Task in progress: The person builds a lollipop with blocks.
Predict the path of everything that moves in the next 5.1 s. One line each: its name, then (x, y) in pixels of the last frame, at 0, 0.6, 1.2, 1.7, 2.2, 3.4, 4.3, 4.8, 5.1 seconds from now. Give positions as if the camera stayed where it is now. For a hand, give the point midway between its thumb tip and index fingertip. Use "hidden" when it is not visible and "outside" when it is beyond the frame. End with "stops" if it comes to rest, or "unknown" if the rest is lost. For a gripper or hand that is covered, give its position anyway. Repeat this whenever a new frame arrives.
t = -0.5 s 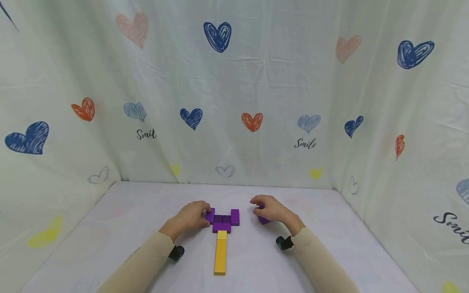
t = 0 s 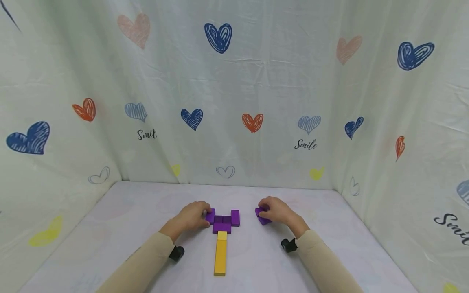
small purple cube block: (259, 212) (255, 211) (245, 208) (242, 206) (233, 204) (217, 212) stops
right hand: (257, 213) (253, 213) (243, 209) (240, 208) (230, 205) (215, 213) (228, 207) (242, 208) (251, 206)

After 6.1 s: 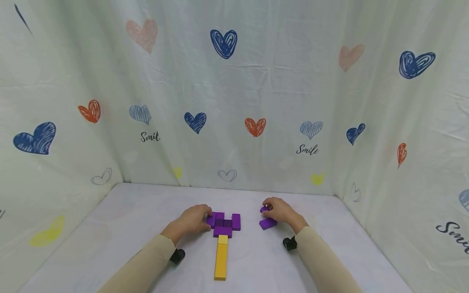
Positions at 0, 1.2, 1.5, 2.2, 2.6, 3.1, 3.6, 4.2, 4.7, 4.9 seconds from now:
small purple cube block: (265, 210) (245, 209) (238, 208) (229, 209) (227, 210) (228, 211) (228, 213) stops
right hand: (261, 212) (242, 210) (234, 210) (225, 210) (224, 212) (224, 212) (225, 214) (224, 218) (228, 216) (233, 219)

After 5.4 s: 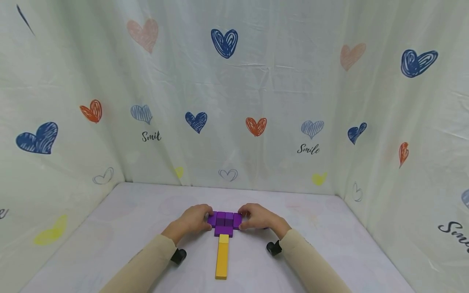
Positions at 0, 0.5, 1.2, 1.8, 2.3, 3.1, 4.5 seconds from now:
purple rectangular block: (265, 224) (265, 224) (265, 224) (270, 222) (266, 216) (245, 207) (225, 209)
right hand: (236, 223) (236, 223) (253, 223) (269, 224) (264, 218) (243, 208) (223, 210)

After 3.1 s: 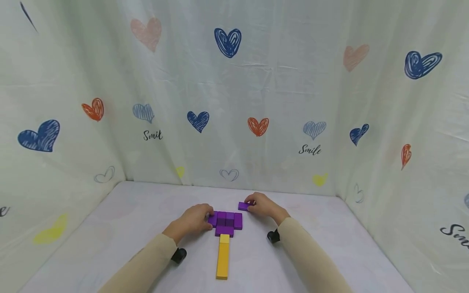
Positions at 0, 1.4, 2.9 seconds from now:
purple rectangular block: (246, 207) (226, 209) (227, 209)
right hand: (244, 208) (224, 210) (241, 212)

